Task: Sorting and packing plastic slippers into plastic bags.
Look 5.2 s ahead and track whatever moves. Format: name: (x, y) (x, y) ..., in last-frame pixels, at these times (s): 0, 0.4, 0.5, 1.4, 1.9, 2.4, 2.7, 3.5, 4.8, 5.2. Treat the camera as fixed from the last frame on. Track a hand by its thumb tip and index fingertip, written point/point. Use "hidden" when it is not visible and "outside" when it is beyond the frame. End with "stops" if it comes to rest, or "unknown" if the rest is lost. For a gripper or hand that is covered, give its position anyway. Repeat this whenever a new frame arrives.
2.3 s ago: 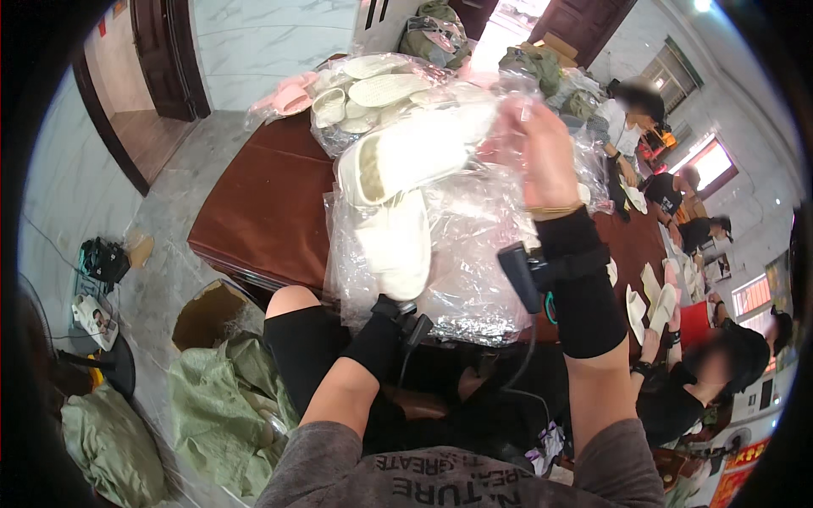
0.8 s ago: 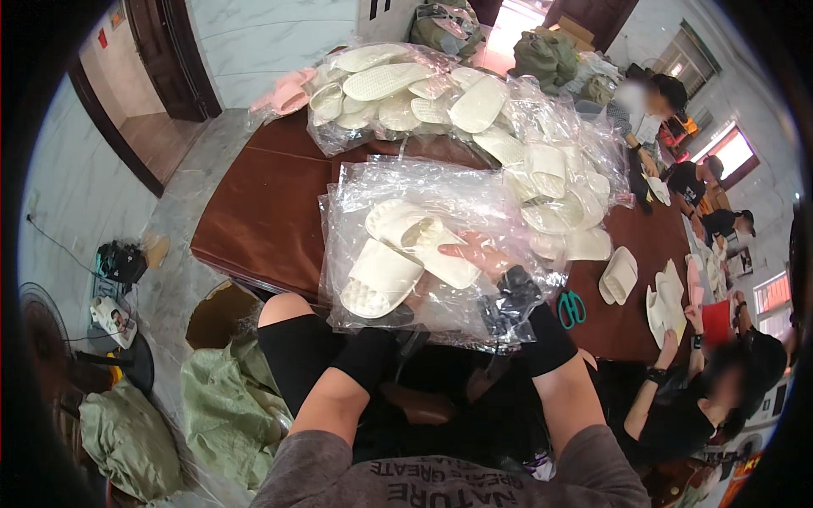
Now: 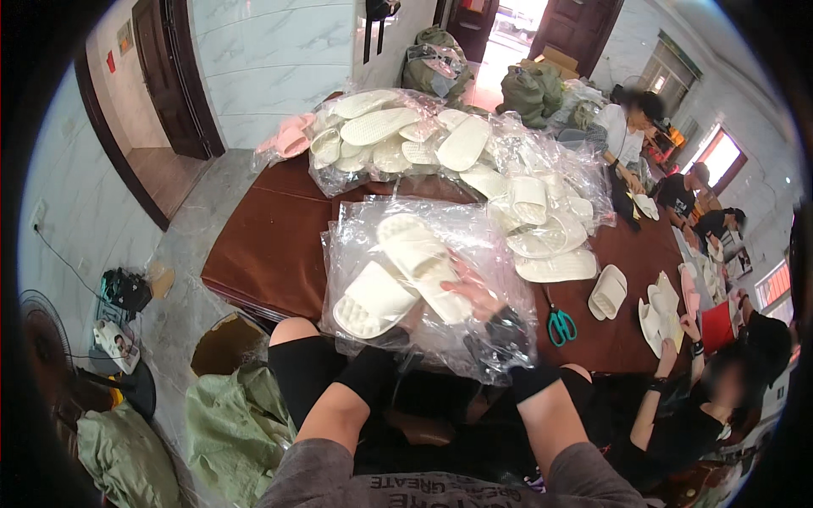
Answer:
pair of white slippers: (400, 279) (431, 280) (430, 279) (440, 286) (455, 299) (601, 266) (458, 292) (464, 302) (605, 259) (631, 258)
left hand: (381, 274)/(406, 256) (370, 260)/(397, 251) (376, 258)/(384, 252) (380, 219)/(387, 225) (374, 274)/(378, 250) (388, 282)/(381, 255) (388, 283)/(383, 256) (377, 276)/(372, 251) (378, 282)/(371, 255) (373, 284)/(365, 257)
right hand: (443, 289)/(441, 261) (466, 298)/(465, 277) (468, 297)/(464, 276) (458, 296)/(456, 276) (482, 309)/(482, 295) (599, 298)/(617, 290) (483, 305)/(492, 295) (511, 308)/(508, 291) (609, 262)/(607, 256) (530, 259)/(528, 235)

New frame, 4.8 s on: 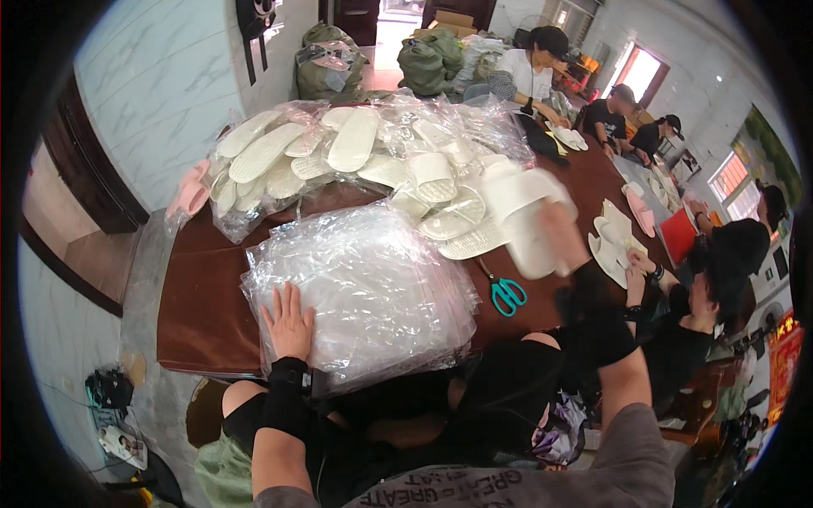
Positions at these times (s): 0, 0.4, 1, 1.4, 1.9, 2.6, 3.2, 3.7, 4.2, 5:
pair of white slippers: (527, 216) (556, 206) stops
pair of white slippers: (455, 213) (455, 213) (506, 194) (390, 235) (310, 317) (344, 303) (347, 305) (348, 303) (356, 304) (356, 303)
clear plastic bag: (457, 213) (457, 213) (511, 189) (419, 223) (344, 307) (363, 299) stops
right hand: (534, 217)/(531, 210) (450, 238)/(439, 215) (545, 149)/(544, 131) (491, 129)/(470, 119) (423, 277)/(413, 276) (440, 254)/(440, 251) (405, 298)/(398, 292) (405, 296)/(398, 290) (430, 255)/(431, 248) (414, 267)/(416, 268)

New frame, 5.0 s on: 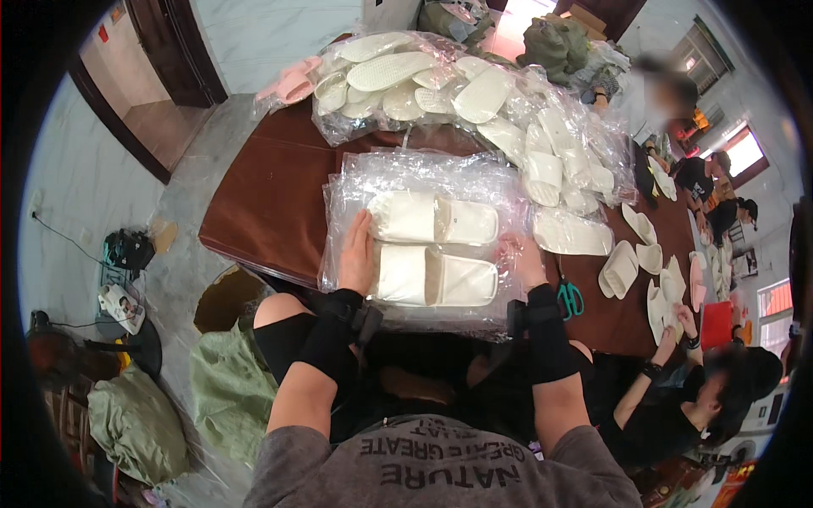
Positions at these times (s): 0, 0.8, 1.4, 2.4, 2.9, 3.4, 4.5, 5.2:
pair of white slippers: (434, 248) (479, 252) (659, 244) (652, 288) stops
pair of white slippers: (573, 234) (573, 234) (573, 234) (564, 262) (429, 269) (421, 265) (441, 244) (428, 250)
clear plastic bag: (573, 234) (573, 234) (573, 234) (568, 257) (437, 265) (431, 263) (437, 247) (424, 250)
left hand: (369, 236)/(369, 216) (372, 239)/(372, 216) (369, 238)/(370, 218) (373, 236)/(372, 215) (371, 240)/(366, 215) (371, 243)/(365, 216) (357, 249)/(361, 219) (361, 248)/(369, 218)
right hand: (503, 237)/(501, 239) (567, 237)/(563, 243) (686, 281)/(679, 275) (633, 257)/(629, 247) (496, 233)/(489, 227) (460, 291)/(469, 258) (512, 261)/(506, 265) (450, 257)/(449, 247)

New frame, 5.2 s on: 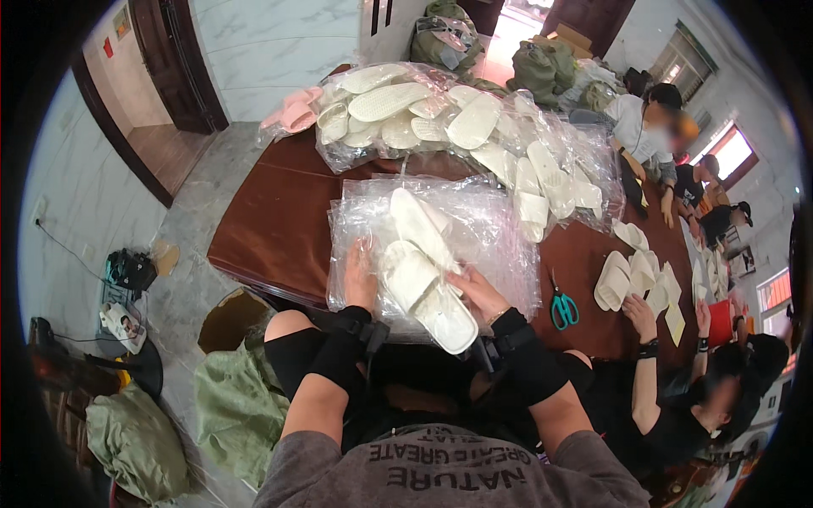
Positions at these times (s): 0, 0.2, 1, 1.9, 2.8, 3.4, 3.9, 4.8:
pair of white slippers: (429, 271) (440, 264) (436, 246) (428, 254) (490, 276) (570, 267) (454, 287) (454, 287)
clear plastic bag: (426, 271) (433, 267) (440, 257) (429, 257) (431, 266) (439, 253) stops
left hand: (366, 269)/(374, 240) (373, 266)/(382, 241) (374, 259)/(375, 258) (367, 248)/(353, 228) (354, 251)/(349, 251) (405, 268)/(395, 232) (400, 269)/(390, 232) (365, 208)/(350, 197)
right hand: (450, 275)/(450, 266) (468, 271)/(468, 258) (502, 228)/(496, 211) (489, 252)/(487, 235) (539, 262)/(539, 250) (610, 265)/(614, 255) (520, 279)/(518, 265) (448, 281)/(455, 270)

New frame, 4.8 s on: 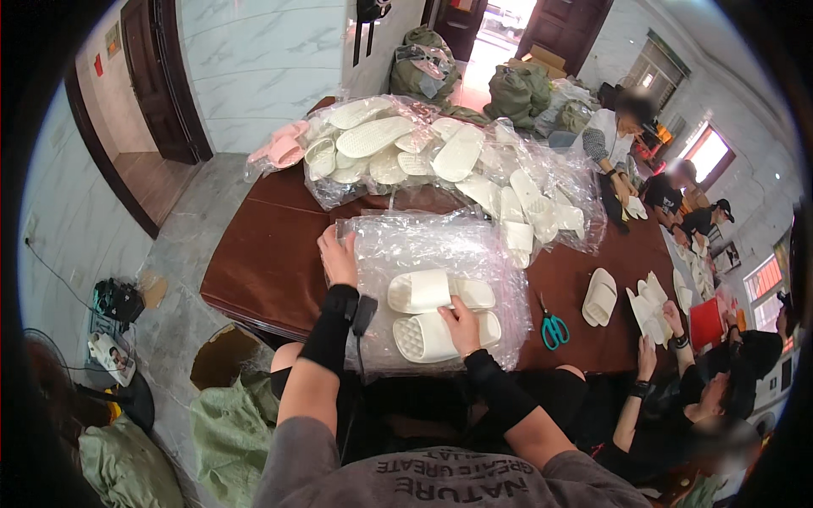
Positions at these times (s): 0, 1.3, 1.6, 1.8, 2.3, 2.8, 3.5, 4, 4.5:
pair of white slippers: (445, 315) (477, 280) (478, 293) (468, 324) (627, 270) (634, 276) stops
pair of white slippers: (522, 225) (522, 225) (522, 225) (522, 225) (522, 225) (527, 223) (507, 235) (403, 289) (404, 289)
clear plastic bag: (522, 225) (522, 225) (522, 225) (522, 225) (522, 225) (527, 223) (510, 241) (426, 289) (424, 290)
left hand: (353, 242)/(338, 231) (372, 324)/(354, 298) (362, 325)/(345, 299) (358, 326)/(342, 300) (355, 307)/(341, 280) (368, 312)/(351, 289) (373, 308)/(355, 285) (360, 315)/(353, 293) (359, 318)/(354, 293)
right hand: (438, 310)/(445, 298) (471, 277)/(479, 264) (478, 298)/(486, 284) (465, 327)/(467, 308) (612, 250)/(621, 237) (509, 233)/(511, 224) (528, 211)/(518, 216) (484, 273)/(479, 273) (482, 285)/(477, 280)

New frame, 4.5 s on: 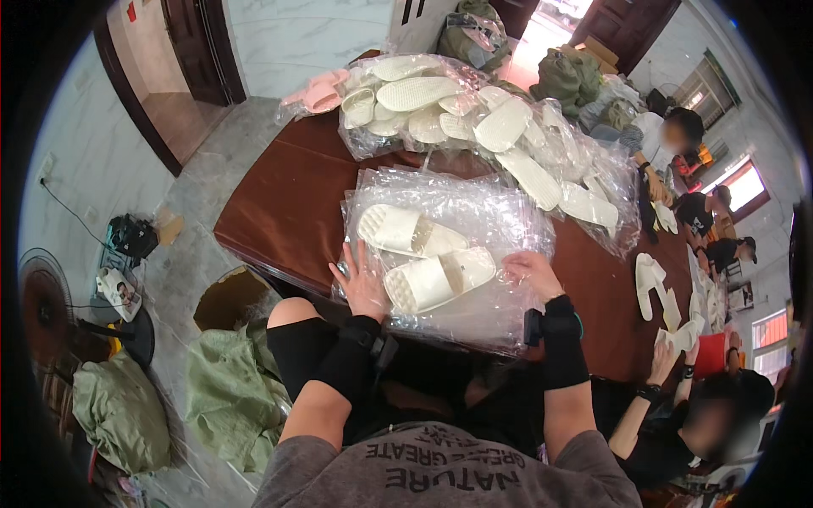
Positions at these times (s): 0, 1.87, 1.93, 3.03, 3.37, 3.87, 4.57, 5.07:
pair of white slippers: (427, 257) (579, 287) (590, 286) (455, 276) stops
teal-handled scissors: (578, 323) (578, 323) (578, 323) (562, 315) (560, 316) (478, 341) (443, 313) (471, 321)
thin clear plastic strip: hidden hidden hidden hidden hidden (407, 281) (416, 274) (421, 269)
left hand: (376, 279)/(374, 252) (384, 264)/(377, 237) (383, 264)/(376, 238) (403, 285)/(417, 270) (409, 291)/(417, 283) (400, 285)/(401, 279) (413, 270)/(410, 268) (407, 263)/(404, 262)
right hand: (507, 266)/(502, 260) (606, 301)/(610, 295) (615, 302)/(619, 297) (556, 325)/(565, 312) (558, 324)/(570, 311) (496, 334)/(465, 326) (462, 295)/(423, 304) (494, 302)/(450, 307)

